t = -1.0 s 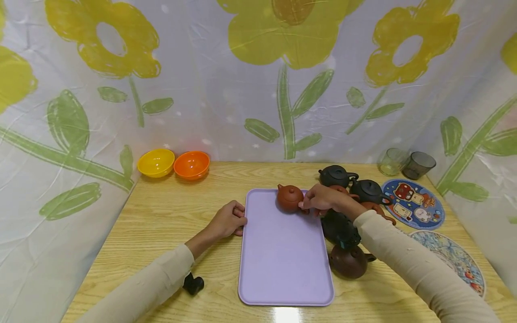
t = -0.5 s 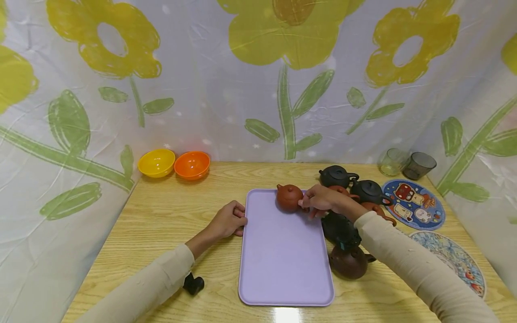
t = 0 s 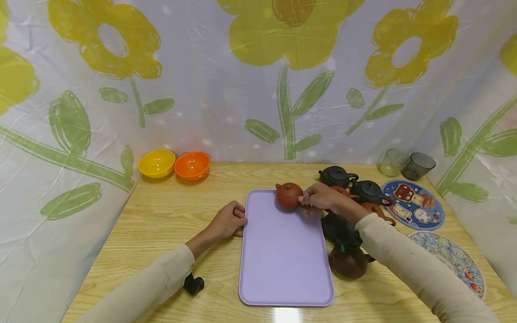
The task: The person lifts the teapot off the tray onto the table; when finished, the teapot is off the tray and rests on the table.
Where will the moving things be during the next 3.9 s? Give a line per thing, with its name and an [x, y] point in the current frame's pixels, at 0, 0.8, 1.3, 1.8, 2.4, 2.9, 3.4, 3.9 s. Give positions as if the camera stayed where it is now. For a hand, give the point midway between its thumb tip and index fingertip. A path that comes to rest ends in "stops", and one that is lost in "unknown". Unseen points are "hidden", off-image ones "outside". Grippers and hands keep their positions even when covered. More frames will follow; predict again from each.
reddish-brown clay teapot: [289, 196] [305, 199] [324, 209] [339, 222] [361, 233] [381, 238] [386, 244] [385, 247]
right hand: [295, 202] [315, 204] [337, 214] [355, 227] [378, 237] [398, 243] [402, 249] [398, 252]

